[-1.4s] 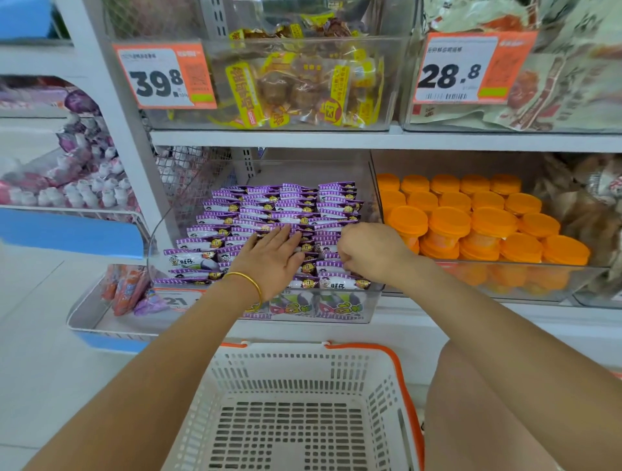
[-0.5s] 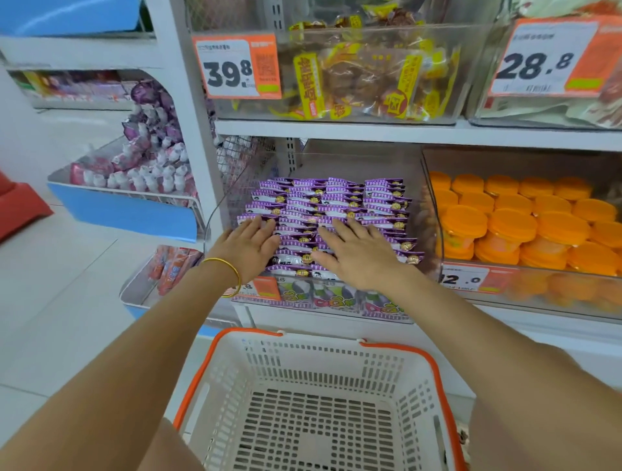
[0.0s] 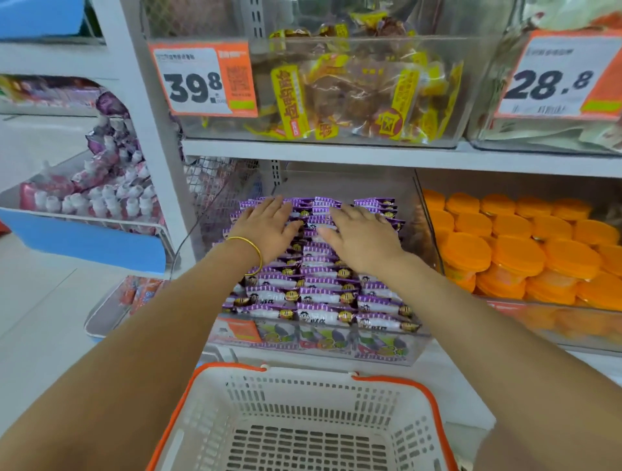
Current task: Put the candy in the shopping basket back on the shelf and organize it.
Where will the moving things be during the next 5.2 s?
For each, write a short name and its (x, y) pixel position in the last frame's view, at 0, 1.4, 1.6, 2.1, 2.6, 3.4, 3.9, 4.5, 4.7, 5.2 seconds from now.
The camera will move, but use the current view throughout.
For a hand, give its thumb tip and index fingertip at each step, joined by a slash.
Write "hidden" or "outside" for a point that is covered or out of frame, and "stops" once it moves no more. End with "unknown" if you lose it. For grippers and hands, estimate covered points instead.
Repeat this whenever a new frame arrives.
left hand: (295, 220)/(288, 197) (333, 215)/(336, 196) (343, 211)/(348, 191) (342, 221)/(346, 200) (342, 222)/(346, 201) (341, 227)/(346, 206) (341, 227)/(346, 206) (343, 224)/(345, 203) (355, 226)/(356, 217) (354, 237)/(353, 236)
right hand: (320, 225)/(330, 203) (371, 227)/(389, 198) (384, 228)/(392, 207) (381, 213)/(379, 216) (380, 213)/(378, 217) (372, 228)/(370, 223) (363, 237)/(369, 236) (378, 233)/(377, 225) (383, 226)/(377, 220) (386, 228)/(382, 232)

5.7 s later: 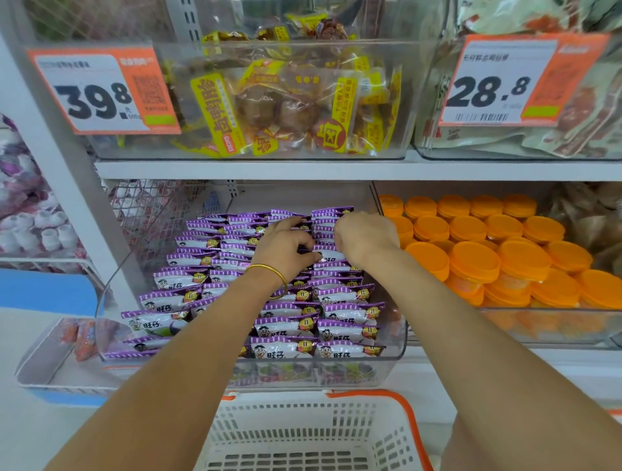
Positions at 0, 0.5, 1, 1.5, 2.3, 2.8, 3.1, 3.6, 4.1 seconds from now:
left hand: (318, 253)/(311, 250) (314, 254)/(315, 245) (315, 270)/(313, 272) (310, 275)/(311, 273) (307, 270)/(311, 235) (308, 267)/(314, 232) (306, 266)/(313, 232) (307, 267)/(313, 232) (319, 282)/(323, 255)
right hand: (348, 238)/(340, 241) (345, 250)/(338, 253) (336, 263)/(341, 262) (342, 266)/(346, 270) (326, 282)/(340, 268) (339, 273)/(343, 274) (339, 271)/(341, 271) (337, 273)/(342, 270) (357, 279)/(352, 278)

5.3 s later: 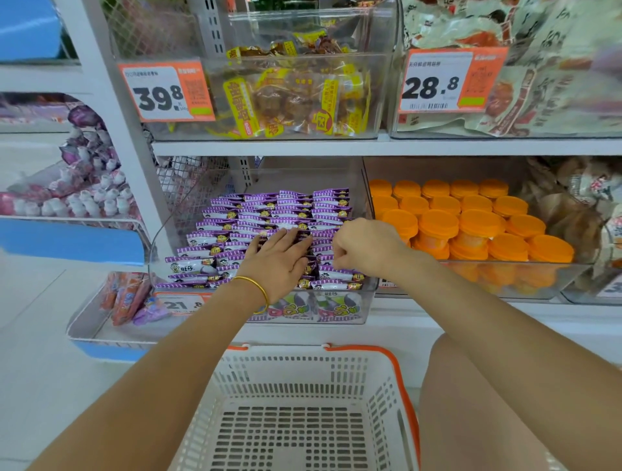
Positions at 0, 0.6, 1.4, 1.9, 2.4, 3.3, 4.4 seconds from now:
clear plastic bin of purple candy packets: (275, 241) (275, 241) (273, 240) (273, 233) (279, 226) stops
left hand: (305, 254)/(310, 231) (300, 255)/(305, 235) (282, 258)/(281, 235) (248, 255)/(239, 228) (254, 245)/(252, 220) (280, 208)/(278, 194) (289, 182)/(289, 172)
right hand: (332, 255)/(337, 255) (332, 256)/(330, 258) (313, 273)/(317, 272) (315, 275)/(321, 273) (313, 263)/(320, 265) (298, 207)/(324, 193) (309, 177)/(325, 170)

